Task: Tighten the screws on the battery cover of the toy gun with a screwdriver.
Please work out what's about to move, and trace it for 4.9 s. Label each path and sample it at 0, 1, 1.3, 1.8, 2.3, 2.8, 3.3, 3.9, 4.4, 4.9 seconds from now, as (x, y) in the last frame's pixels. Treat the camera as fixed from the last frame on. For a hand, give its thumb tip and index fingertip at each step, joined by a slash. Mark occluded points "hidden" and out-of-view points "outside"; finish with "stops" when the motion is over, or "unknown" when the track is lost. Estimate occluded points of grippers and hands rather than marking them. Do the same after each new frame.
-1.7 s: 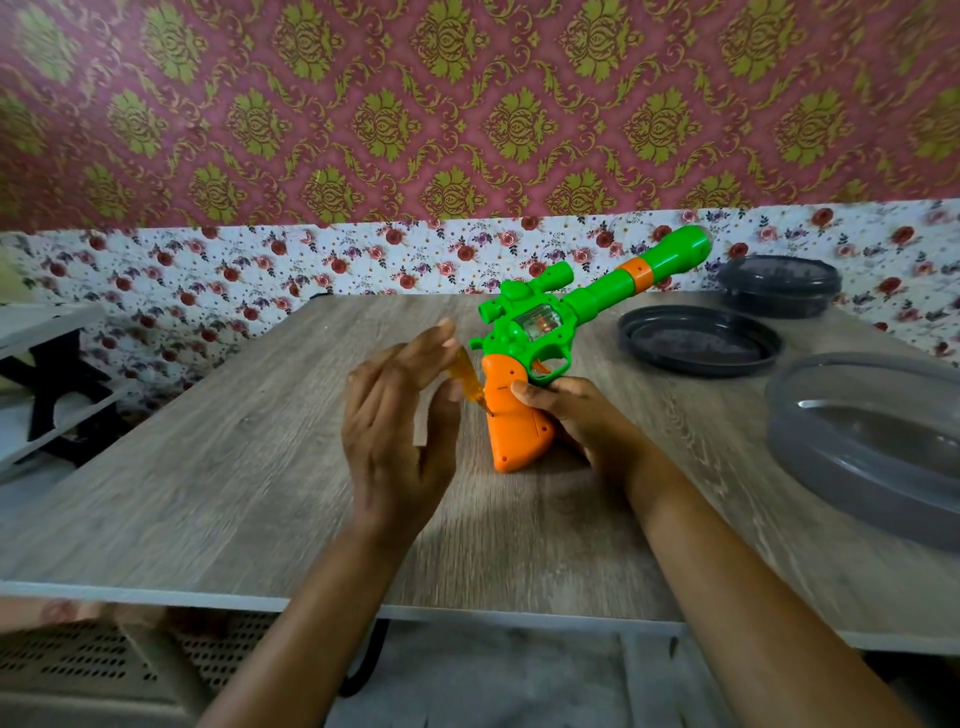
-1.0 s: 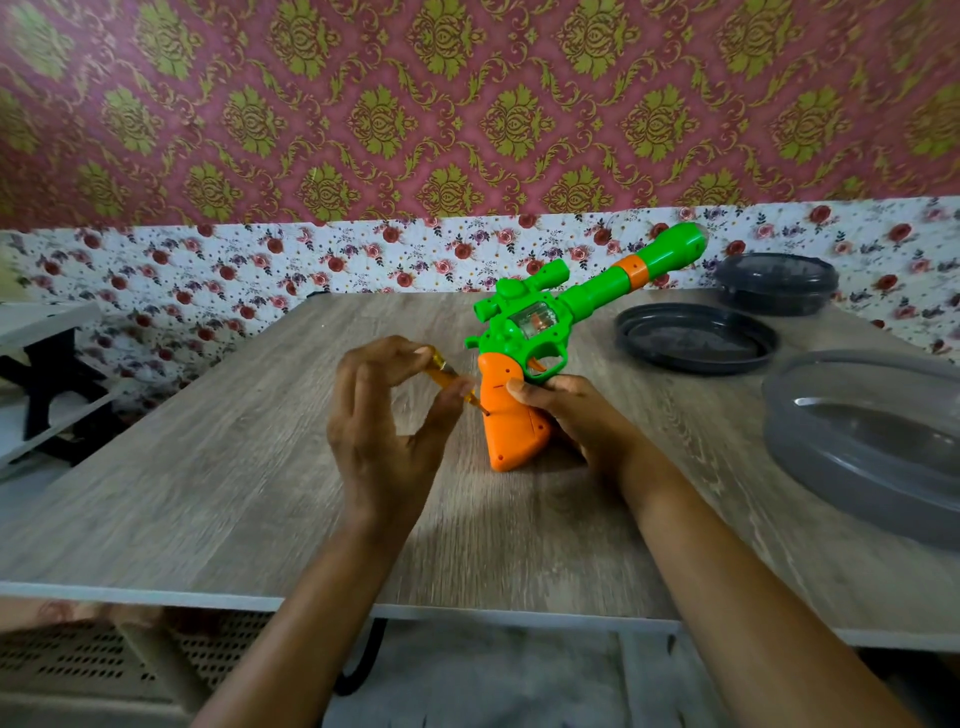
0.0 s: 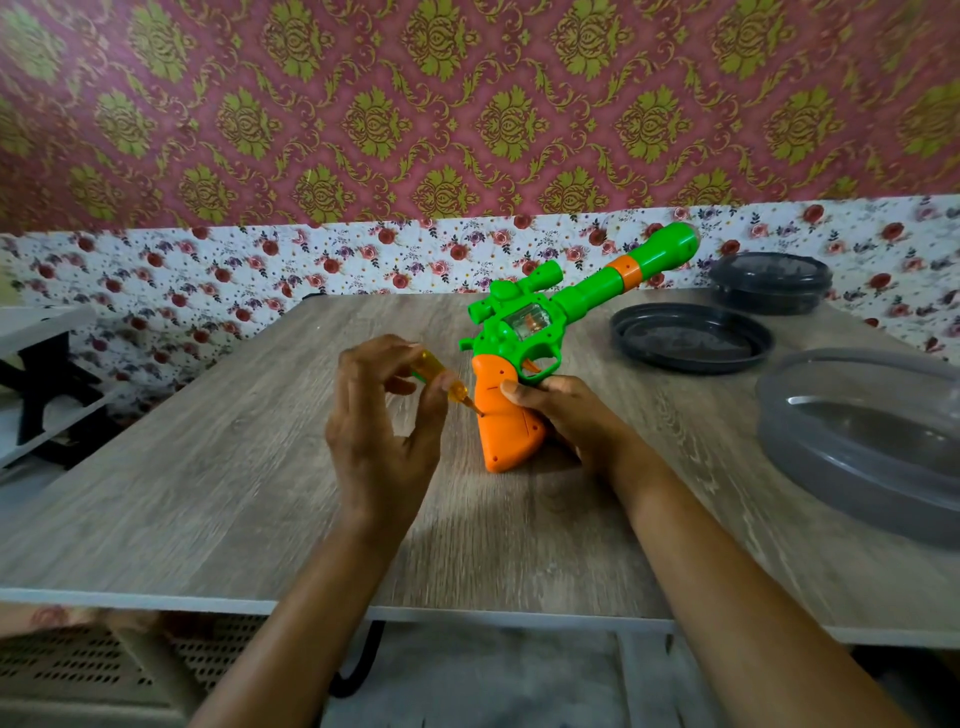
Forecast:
left hand: (442, 366)/(415, 345) (445, 370)/(421, 349) (425, 363)/(417, 312) (430, 365)/(420, 311) (443, 367)/(430, 316) (442, 369)/(426, 322) (436, 370)/(435, 323) (432, 358)/(412, 303) (411, 362)/(414, 313) (426, 357)/(417, 315)

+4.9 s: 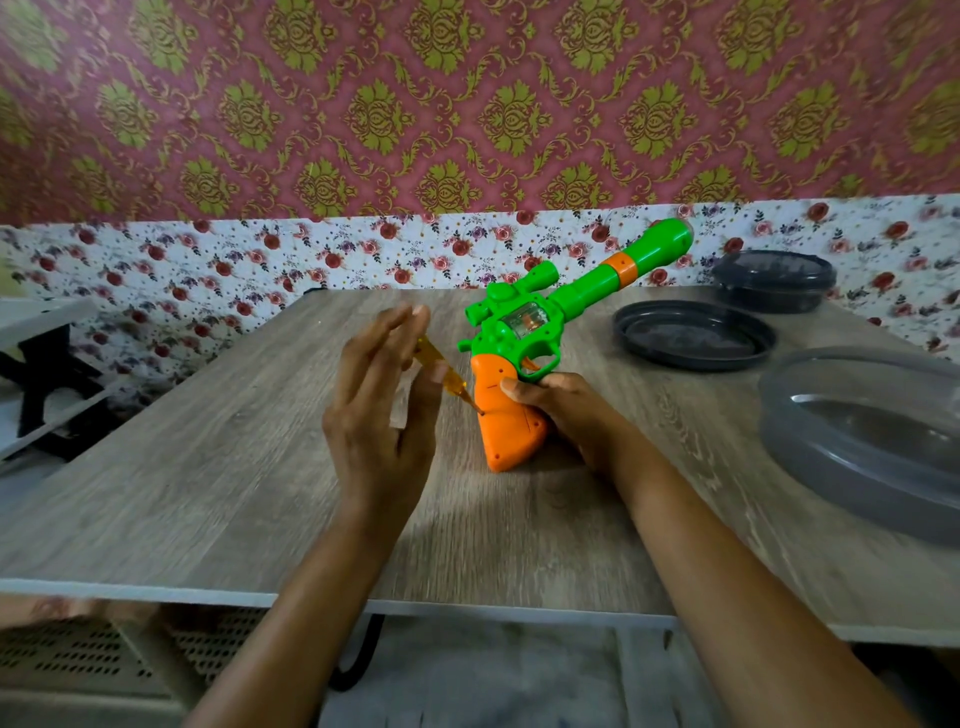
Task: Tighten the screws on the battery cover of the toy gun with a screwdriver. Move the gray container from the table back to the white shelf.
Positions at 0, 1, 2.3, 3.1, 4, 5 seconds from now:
green and orange toy gun: (535, 323) (535, 323) (532, 321) (515, 336) (348, 338) (308, 336)
yellow screwdriver: (444, 371) (445, 375) (334, 389) (333, 388) (247, 351) (243, 351)
left hand: (429, 351)/(420, 308) (433, 356)/(421, 304) (338, 395)/(320, 382) (330, 393)/(315, 397) (250, 354)/(256, 368) (263, 356)/(257, 373)
right hand: (501, 384)/(499, 388) (499, 382)/(496, 382) (500, 385)/(496, 386) (484, 396)/(490, 389) (312, 377)/(325, 375) (321, 357)/(336, 371)

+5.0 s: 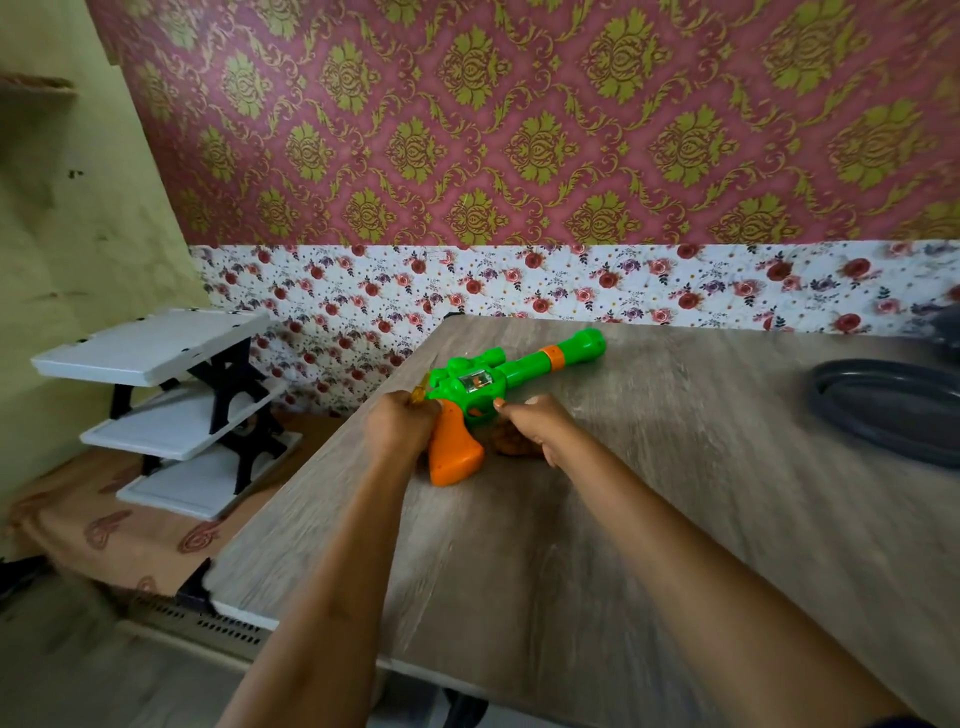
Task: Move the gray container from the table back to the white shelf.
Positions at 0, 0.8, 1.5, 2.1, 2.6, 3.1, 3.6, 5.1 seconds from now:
yellow screwdriver: (418, 392) (959, 436) (893, 273) (890, 426) (892, 442) (875, 454) (874, 448) (683, 281)
large dark gray lid: (897, 410) (904, 403) (947, 325) outside outside outside outside (773, 325)
large translucent gray container: hidden outside outside outside outside outside outside (816, 319)
left hand: (435, 397)/(429, 414) outside/(944, 430) (925, 278)/(937, 310) (959, 430)/(910, 460) outside/(918, 477) (952, 471)/(919, 484) outside/(912, 475) (752, 259)/(719, 293)
right hand: (487, 401)/(498, 416) outside outside outside outside outside outside outside/(950, 336)

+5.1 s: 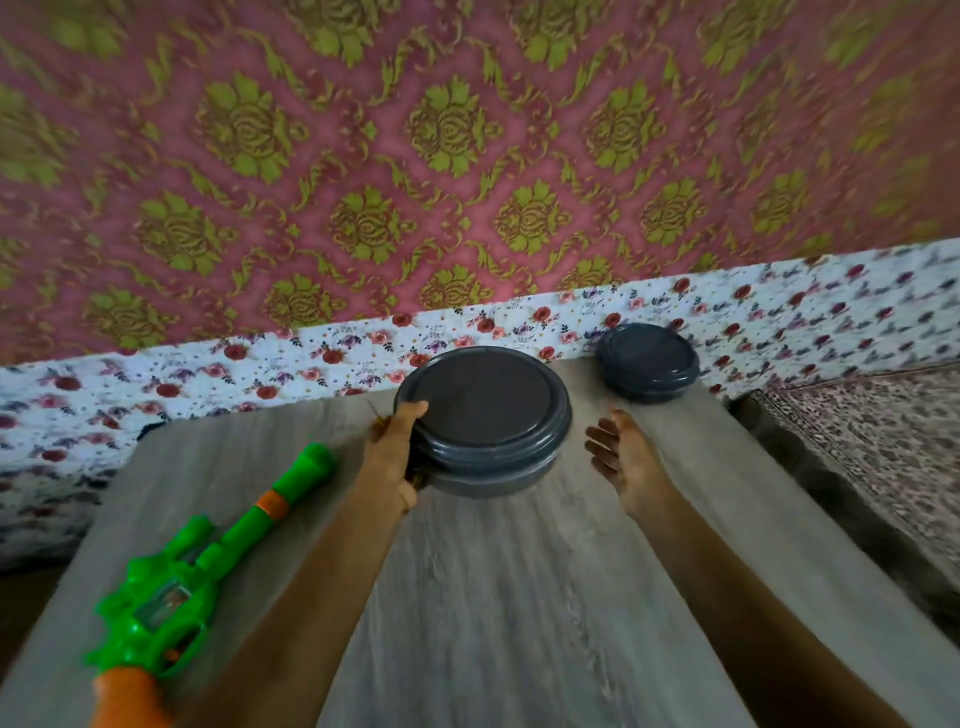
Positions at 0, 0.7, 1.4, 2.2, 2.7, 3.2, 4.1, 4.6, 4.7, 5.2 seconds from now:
yellow screwdriver: (378, 420) (428, 394) (377, 408) outside outside outside outside outside outside outside
large dark gray lid: (483, 401) (516, 386) (473, 389) (64, 454) outside outside outside outside outside outside
large translucent gray container: (485, 473) (524, 446) (485, 456) (86, 555) outside outside outside outside outside outside
small gray lidded container: (648, 362) (648, 362) (617, 360) (312, 398) (129, 441) outside outside outside stops
left hand: (432, 398)/(421, 411) (475, 382)/(459, 390) (429, 389)/(410, 399) outside outside outside outside outside outside outside
right hand: (605, 408)/(589, 424) (667, 372)/(656, 393) (638, 371)/(651, 388) (323, 412)/(345, 430) (142, 457)/(151, 473) outside outside outside outside outside

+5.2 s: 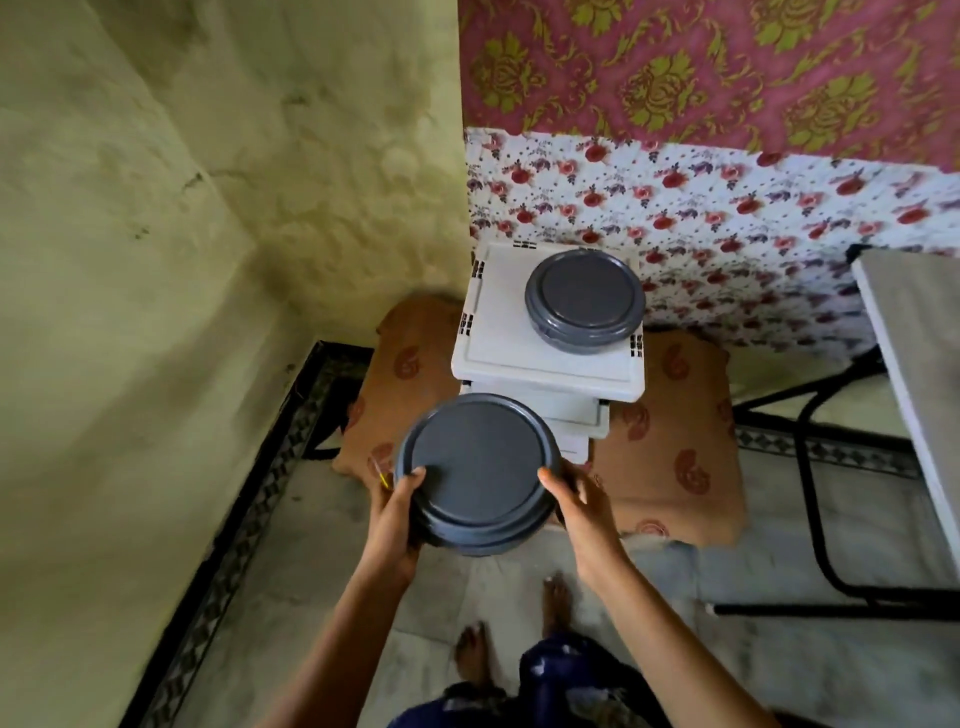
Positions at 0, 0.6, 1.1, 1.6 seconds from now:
yellow screwdriver: (384, 480) (472, 393) (468, 402) (464, 414)
large dark gray lid: (478, 464) (536, 414) (537, 403) (530, 389)
large translucent gray container: (480, 540) (534, 443) (536, 409) (530, 397)
left hand: (423, 472)/(411, 462) (483, 397)/(494, 399) (483, 386)/(484, 382) (467, 414)/(463, 410)
right hand: (539, 471)/(540, 463) (582, 407)/(585, 404) (579, 395)/(585, 395) (561, 397)/(559, 385)

